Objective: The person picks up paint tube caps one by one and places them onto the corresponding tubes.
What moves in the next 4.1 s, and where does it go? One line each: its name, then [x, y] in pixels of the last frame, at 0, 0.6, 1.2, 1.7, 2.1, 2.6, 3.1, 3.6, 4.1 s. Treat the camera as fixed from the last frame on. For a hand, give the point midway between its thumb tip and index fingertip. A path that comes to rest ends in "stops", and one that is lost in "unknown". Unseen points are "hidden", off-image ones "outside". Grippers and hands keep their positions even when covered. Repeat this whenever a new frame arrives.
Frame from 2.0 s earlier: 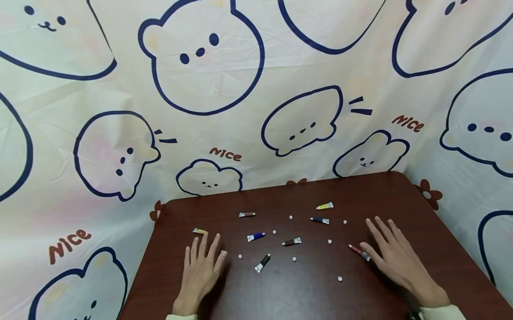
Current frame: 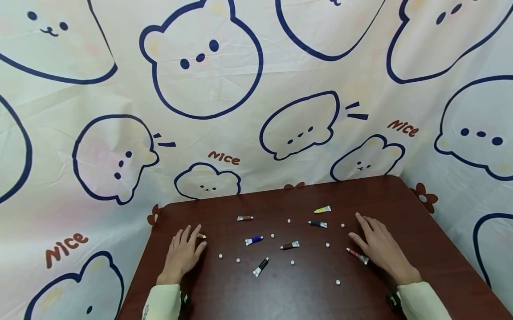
ochre yellow paint tube: [200, 236] [200, 236] [200, 236] [202, 239] [202, 239] [207, 236] [212, 234] [218, 232] [223, 232]
right hand: [349, 224] [346, 222] [339, 226] [338, 228] [335, 227] [336, 227] [335, 228] [334, 228] [331, 231]

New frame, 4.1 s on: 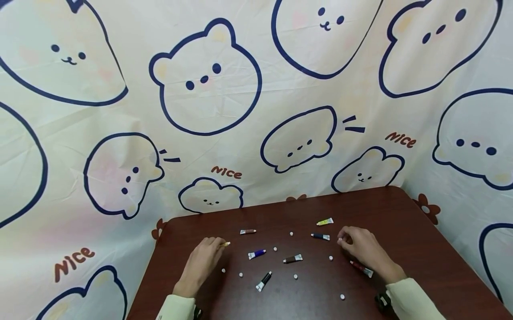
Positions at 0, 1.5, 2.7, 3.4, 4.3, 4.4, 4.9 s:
ochre yellow paint tube: [224, 244] [244, 246] [264, 254] [272, 257] [279, 259] stops
small white tube cap: [340, 238] [330, 241] [318, 252] [310, 258] [304, 255] stops
left hand: [220, 247] [238, 249] [259, 256] [266, 258] [274, 261] stops
right hand: [333, 241] [324, 243] [311, 253] [302, 259] [297, 256] stops

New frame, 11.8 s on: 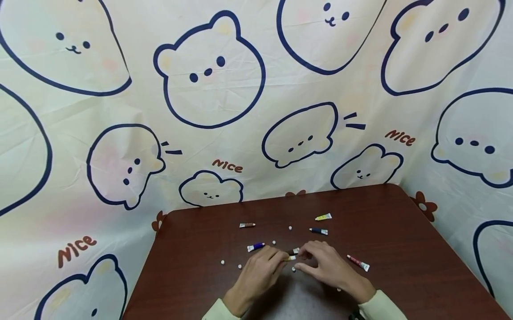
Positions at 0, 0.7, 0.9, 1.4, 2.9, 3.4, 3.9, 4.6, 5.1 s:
ochre yellow paint tube: [288, 259] [288, 265] [289, 266] [290, 275] [293, 294] [294, 298] stops
small white tube cap: [293, 258] [294, 264] [293, 266] [295, 275] [299, 293] [300, 297] stops
small white tube cap: [339, 289] [339, 289] [339, 289] [339, 289] [339, 289] [338, 289] [336, 287] [325, 282] [320, 275]
left hand: [283, 261] [284, 267] [285, 268] [285, 278] [288, 295] [290, 299] [290, 300] [284, 291] [265, 270]
right hand: [292, 262] [313, 269] [317, 272] [323, 280] [330, 292] [330, 292] [328, 290] [317, 284] [312, 278]

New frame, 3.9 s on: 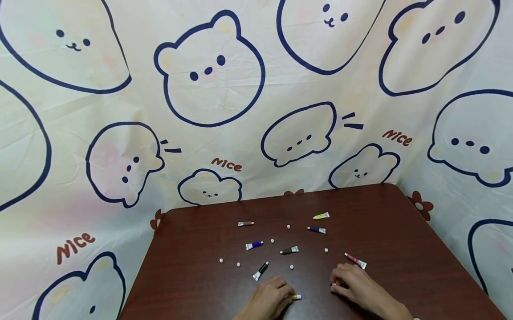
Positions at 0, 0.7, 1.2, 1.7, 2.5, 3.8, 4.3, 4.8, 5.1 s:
small white tube cap: [333, 284] [322, 279] [318, 273] [315, 270] [310, 267] [307, 264] [306, 265] [301, 267] [298, 267]
black paint tube: [261, 270] [261, 270] [261, 270] [265, 266] [267, 265] [276, 262] [282, 264] [286, 267] [287, 269]
left hand: [288, 297] [283, 289] [264, 268] [261, 268] [258, 270] [269, 265] [276, 266] [280, 269] [281, 271]
right hand: [326, 288] [315, 282] [310, 276] [307, 273] [303, 269] [299, 267] [298, 268] [294, 270] [291, 271]

